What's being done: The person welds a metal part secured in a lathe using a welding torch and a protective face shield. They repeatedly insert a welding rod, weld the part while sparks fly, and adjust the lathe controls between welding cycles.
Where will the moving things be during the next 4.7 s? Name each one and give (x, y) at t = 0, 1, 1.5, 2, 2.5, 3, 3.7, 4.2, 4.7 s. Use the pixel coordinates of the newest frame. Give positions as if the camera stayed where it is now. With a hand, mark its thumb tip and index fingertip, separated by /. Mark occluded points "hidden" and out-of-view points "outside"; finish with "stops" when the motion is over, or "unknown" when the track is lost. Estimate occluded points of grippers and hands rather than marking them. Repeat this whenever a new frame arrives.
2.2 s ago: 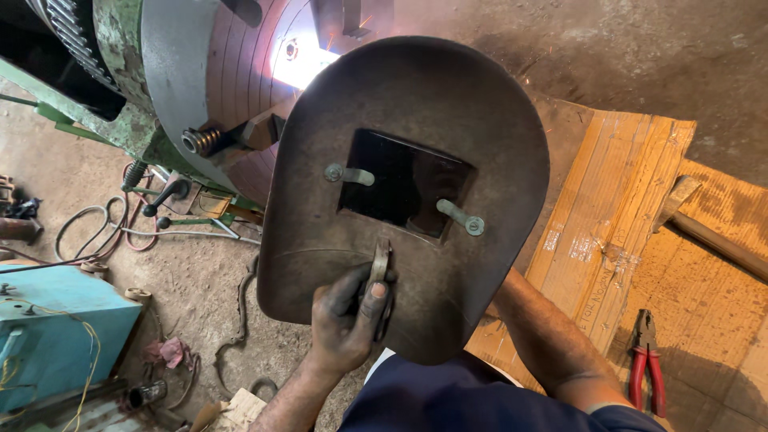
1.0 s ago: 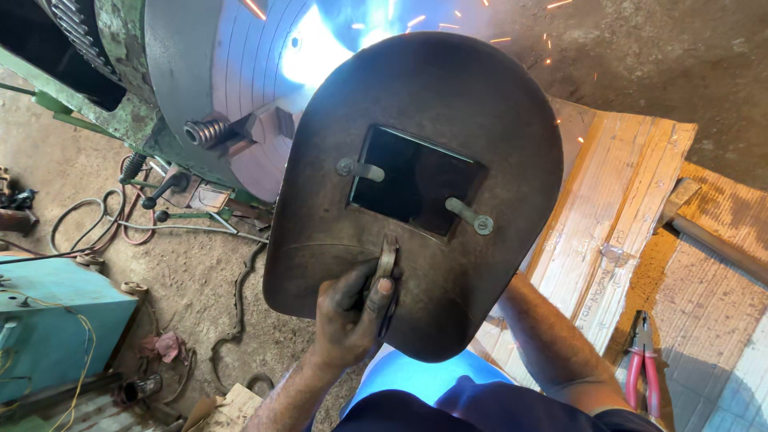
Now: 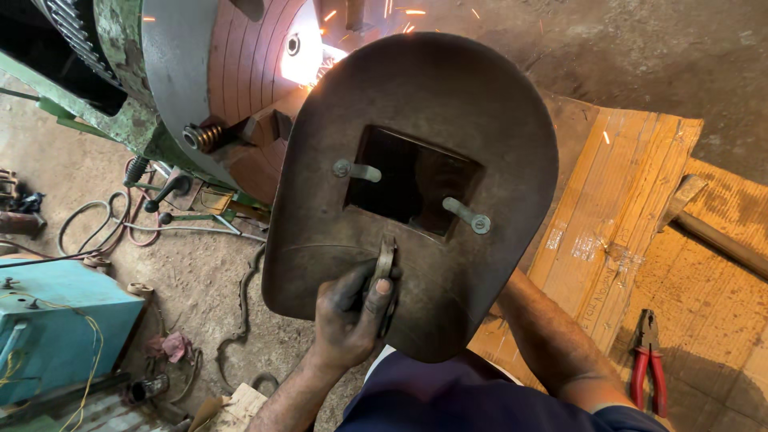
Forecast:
dark handheld welding shield: (410, 198) (407, 201) (412, 202) (416, 202) (425, 202) (421, 202) (409, 202) (422, 245) (440, 248)
left hand: (388, 283)/(395, 270) (388, 285)/(392, 272) (391, 284)/(394, 273) (393, 285)/(397, 273) (397, 285)/(397, 282) (397, 286)/(398, 283) (391, 279)/(394, 270) (424, 276)/(429, 280) (445, 260)/(443, 282)

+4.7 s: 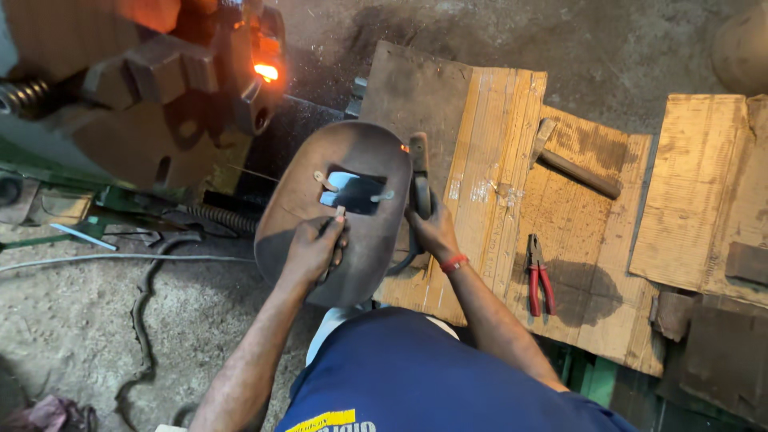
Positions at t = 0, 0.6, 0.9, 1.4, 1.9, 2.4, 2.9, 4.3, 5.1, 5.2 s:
dark handheld welding shield: (336, 214) (333, 207) (323, 214) (377, 201) (395, 204) stops
welding torch (electrode holder) with black handle: (420, 186) (422, 197) (426, 201) (441, 245) (448, 245) (455, 253) (456, 251) (451, 241) (452, 231) (449, 226)
large round lathe chuck: (114, 72) (114, 72) (114, 72) (114, 72) (114, 72) (114, 72) (114, 72) (84, 51) (128, 124) (126, 112)
left hand: (341, 218)/(344, 241) (337, 210)/(347, 223) (334, 220)/(338, 231) (375, 220)/(373, 209) (360, 224)/(355, 212) (285, 210)/(288, 204) (155, 191)/(133, 177) (27, 123)/outside (53, 138)/outside (57, 132)/outside
right hand: (407, 209)/(418, 188) (411, 206)/(414, 208) (419, 210)/(419, 210) (426, 251)/(424, 249) (436, 246)/(437, 249) (439, 251)/(438, 258) (441, 248)/(438, 250) (444, 232)/(443, 239) (454, 216)/(450, 224) (454, 211)/(448, 220)

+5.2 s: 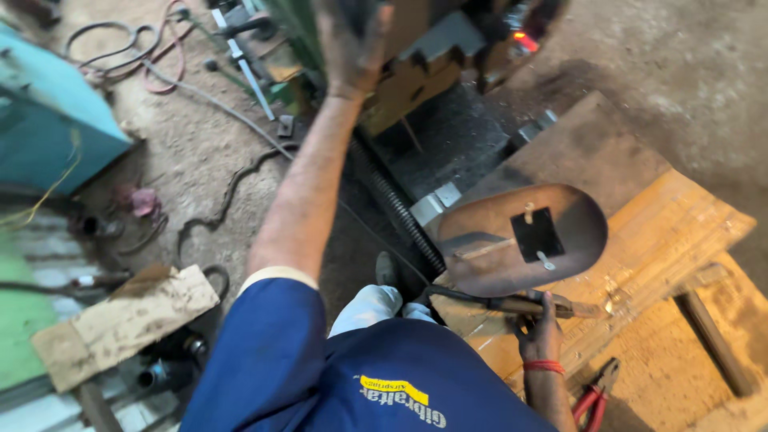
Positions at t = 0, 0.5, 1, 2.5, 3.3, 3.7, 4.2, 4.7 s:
welding torch (electrode holder) with black handle: (540, 307) (560, 298) (555, 289) hidden hidden hidden hidden hidden
large round lathe chuck: (426, 36) outside (325, 86) stops
left hand: (389, 17)/outside (432, 13)/outside (373, 229)/(373, 227) (258, 271)/(260, 273) (261, 270)/(265, 274) (266, 275)/(271, 278) (266, 273)/(271, 276) (271, 278)/(275, 281)
right hand: (549, 299)/(537, 301) (584, 291)/(575, 293) (491, 262)/(516, 242) (372, 131)/(394, 123) (390, 141)/(403, 132) (381, 129)/(391, 124) (398, 139)/(424, 136) (397, 150)/(419, 145)

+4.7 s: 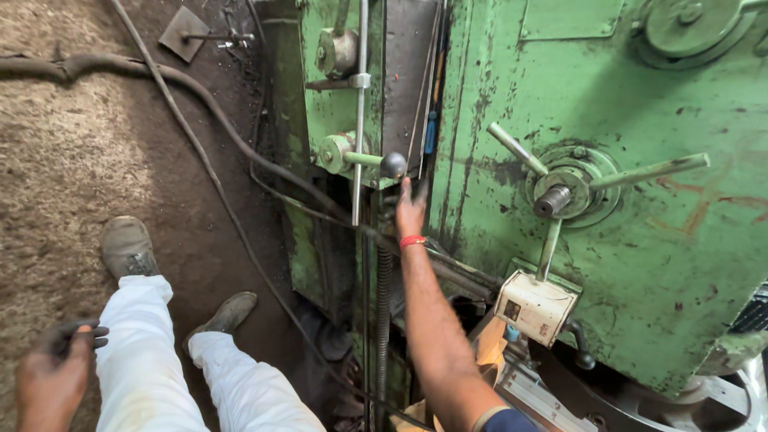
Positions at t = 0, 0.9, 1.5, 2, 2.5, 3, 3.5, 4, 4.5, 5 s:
thin grey welding rod: hidden hidden hidden hidden hidden hidden hidden (435, 90) (426, 108) (392, 144)
left hand: (86, 331)/(95, 331) (102, 351)/(110, 351) (107, 339)/(115, 341) (111, 340)/(117, 339) (118, 333)/(123, 333) (113, 336)/(119, 334) (109, 322)/(113, 322) (81, 305)/(87, 307) (62, 295)/(70, 296) (90, 318)/(98, 318)
right hand: (405, 179)/(422, 175) (394, 169)/(408, 164) (405, 173)/(409, 172) (415, 170)/(407, 171) (417, 173)/(412, 173) (406, 165)/(428, 163) (409, 169)/(430, 163) (409, 173)/(426, 172) (411, 181)/(418, 176) (380, 196)/(385, 189)

